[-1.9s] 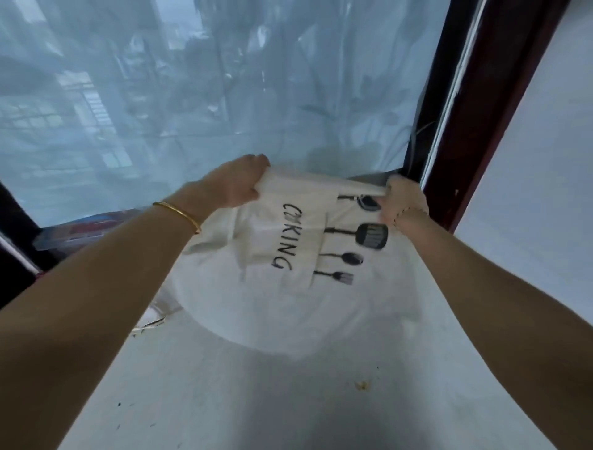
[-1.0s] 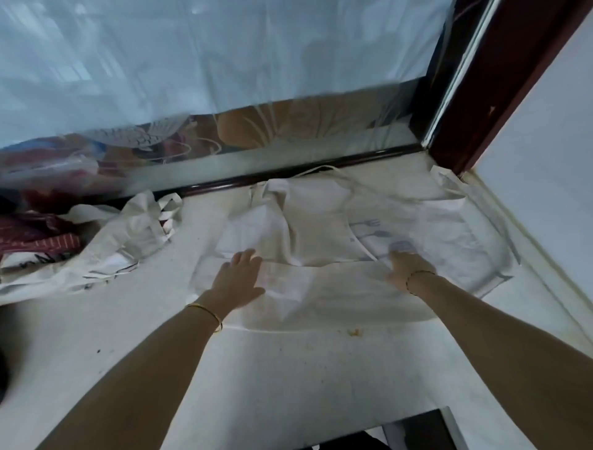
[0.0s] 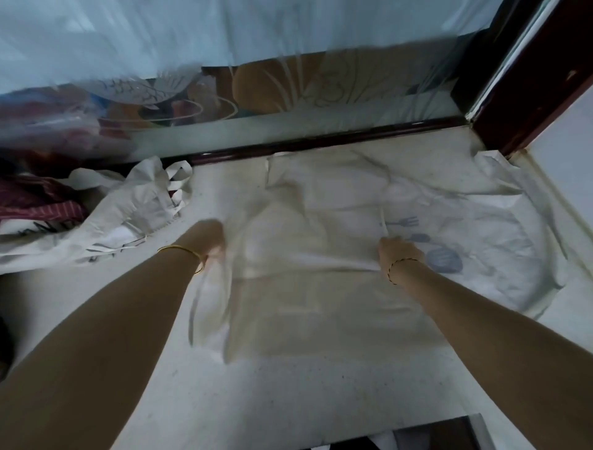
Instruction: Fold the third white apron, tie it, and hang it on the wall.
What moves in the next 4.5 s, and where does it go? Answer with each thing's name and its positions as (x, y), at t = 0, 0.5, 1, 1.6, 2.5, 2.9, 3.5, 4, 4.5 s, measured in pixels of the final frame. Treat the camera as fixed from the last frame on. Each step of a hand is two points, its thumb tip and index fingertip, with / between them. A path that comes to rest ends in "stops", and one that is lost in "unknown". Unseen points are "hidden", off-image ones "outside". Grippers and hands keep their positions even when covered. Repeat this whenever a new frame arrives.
white apron with COOKING and utensil print: (357, 255) (355, 310) (349, 297) (334, 272) (354, 292) (354, 293) (338, 246) (346, 261) (346, 264)
left hand: (217, 252)/(212, 249) (256, 251)/(249, 232) (282, 224)/(281, 220) (205, 182)/(209, 176) (314, 336)/(310, 316) (307, 322)/(301, 313) (253, 191)/(251, 185) (282, 215)/(281, 205) (270, 207)/(267, 200)
right hand: (391, 265)/(389, 248) (346, 215)/(342, 210) (302, 221)/(298, 229) (328, 160)/(323, 153) (402, 321)/(412, 315) (431, 308)/(422, 302) (351, 175)/(357, 157) (327, 192)/(315, 180) (317, 195)/(325, 194)

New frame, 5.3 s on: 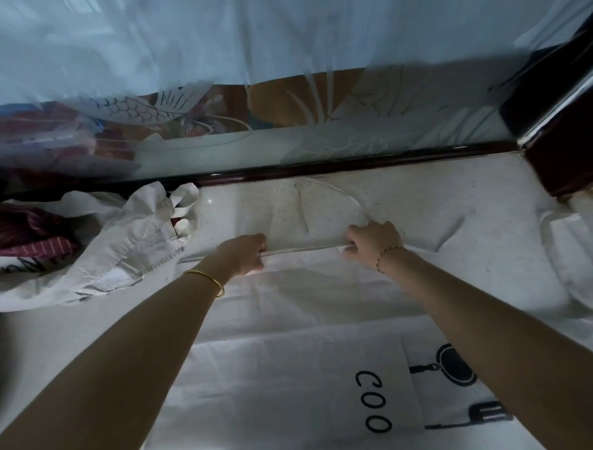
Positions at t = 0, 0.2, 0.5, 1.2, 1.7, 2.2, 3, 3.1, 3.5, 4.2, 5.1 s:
white apron with COOKING and utensil print: (347, 339) (350, 338) (349, 336) (347, 322) (376, 338) (377, 331) (376, 325) (374, 326) (375, 329) (377, 326) (364, 321)
left hand: (261, 262)/(260, 250) (266, 259)/(261, 255) (261, 249)/(256, 252) (420, 309)/(405, 260) (421, 279)/(409, 257) (392, 242)/(414, 235) (366, 182)/(367, 182) (347, 172)/(326, 171) (407, 253)/(413, 251) (411, 234)/(415, 226) (462, 312)/(469, 296)
right hand: (344, 244)/(355, 241) (354, 243)/(369, 250) (360, 242)/(366, 244) (479, 304)/(492, 300) (519, 327)/(512, 303) (439, 292)/(430, 280) (439, 287)/(430, 280) (441, 287)/(436, 280) (447, 287)/(453, 291) (482, 301)/(496, 308) outside

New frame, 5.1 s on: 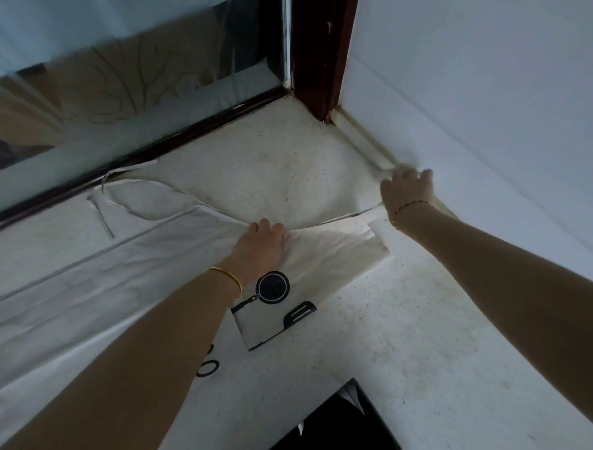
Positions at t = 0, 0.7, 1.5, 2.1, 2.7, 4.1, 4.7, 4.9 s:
white apron with COOKING and utensil print: (185, 292) (177, 317) (173, 306) (165, 307) (159, 293) (172, 283) (180, 280) (176, 280)
left hand: (272, 243)/(276, 228) (214, 382)/(203, 356) (104, 394)/(116, 371) (71, 393)/(81, 377) (2, 347)/(3, 351) (183, 288)/(181, 237) (193, 275)/(187, 232) (193, 274)/(187, 229)
right hand: (399, 209)/(395, 193) (236, 317)/(223, 295) (227, 301)/(236, 299) (213, 271)/(220, 262) (199, 241)/(209, 240) (307, 172)/(305, 177) (227, 262)/(222, 240) (254, 243)/(253, 223)

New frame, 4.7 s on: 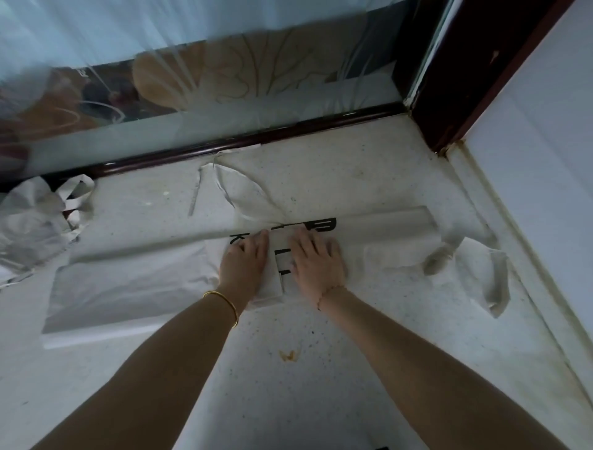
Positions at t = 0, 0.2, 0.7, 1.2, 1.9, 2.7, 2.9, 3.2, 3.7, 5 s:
left hand: (258, 268)/(266, 226) (258, 267)/(266, 224) (256, 269)/(263, 222) (256, 274)/(261, 224) (332, 273)/(343, 227) (338, 271)/(343, 230) (334, 249)/(329, 226) (338, 257)/(333, 239) (311, 249)/(297, 255) (272, 252)/(272, 242)
right hand: (293, 268)/(294, 245) (325, 261)/(328, 237) (333, 249)/(326, 219) (382, 237)/(391, 215) (493, 245)/(498, 244) (394, 227)/(393, 228) (379, 229)/(380, 231) (400, 234)/(388, 244) (417, 239)/(419, 234) (417, 245)/(443, 232)

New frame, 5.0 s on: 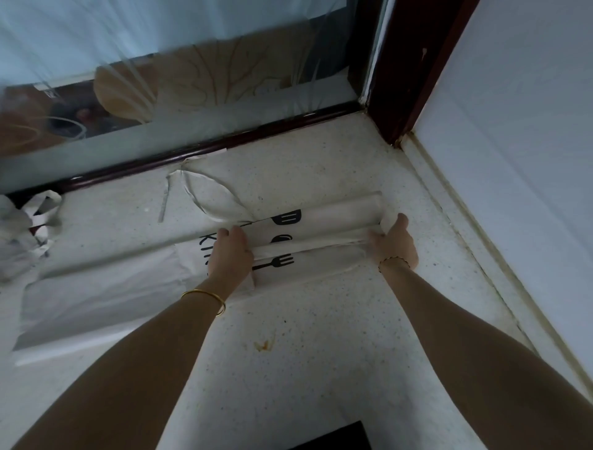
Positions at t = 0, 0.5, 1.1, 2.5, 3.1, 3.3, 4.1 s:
white apron with COOKING and utensil print: (208, 266) (206, 274) (198, 275) (209, 271) (208, 272) (211, 272) (228, 266)
left hand: (241, 249)/(241, 240) (93, 298)/(91, 281) (56, 322)/(19, 317) (68, 311)/(80, 285) (90, 300)/(87, 303) (104, 293)/(103, 294) (111, 299)/(121, 277)
right hand: (377, 231)/(400, 217) (199, 264)/(200, 263) (74, 344)/(71, 279) (109, 309)/(105, 284) (103, 309)/(102, 289) (106, 305)/(101, 302) (151, 294)/(151, 279)

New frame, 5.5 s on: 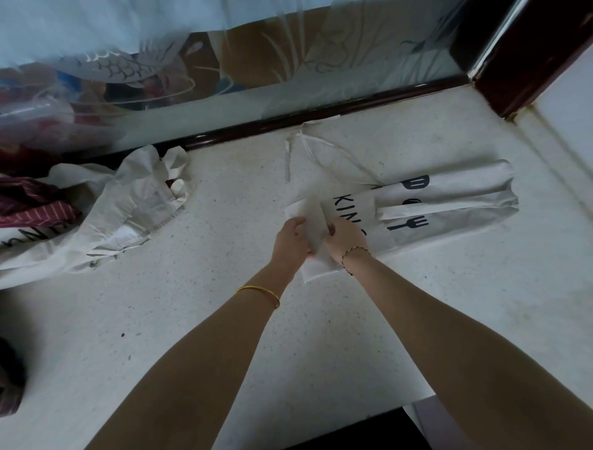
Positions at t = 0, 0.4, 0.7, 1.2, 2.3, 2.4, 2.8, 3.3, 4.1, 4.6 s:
white apron with COOKING and utensil print: (398, 218) (400, 218) (403, 217) (411, 213) (409, 210) (409, 210) (406, 211) (408, 204) (382, 198) (386, 204)
left hand: (296, 235)/(302, 219) (300, 240)/(288, 236) (304, 239)/(301, 236) (307, 220)/(309, 205) (377, 248)/(365, 240) (374, 247)/(362, 234) (374, 279)/(373, 249) (394, 239)/(384, 235) (362, 225)/(355, 225) (372, 246)/(370, 218)
right hand: (325, 231)/(331, 237) (329, 235)/(335, 226) (330, 241)/(323, 242) (351, 245)/(357, 245) (437, 257)/(441, 252) (436, 257)/(441, 251) (441, 259)/(441, 249) (429, 268)/(433, 253) (425, 220)/(435, 224) (420, 225)/(432, 228)

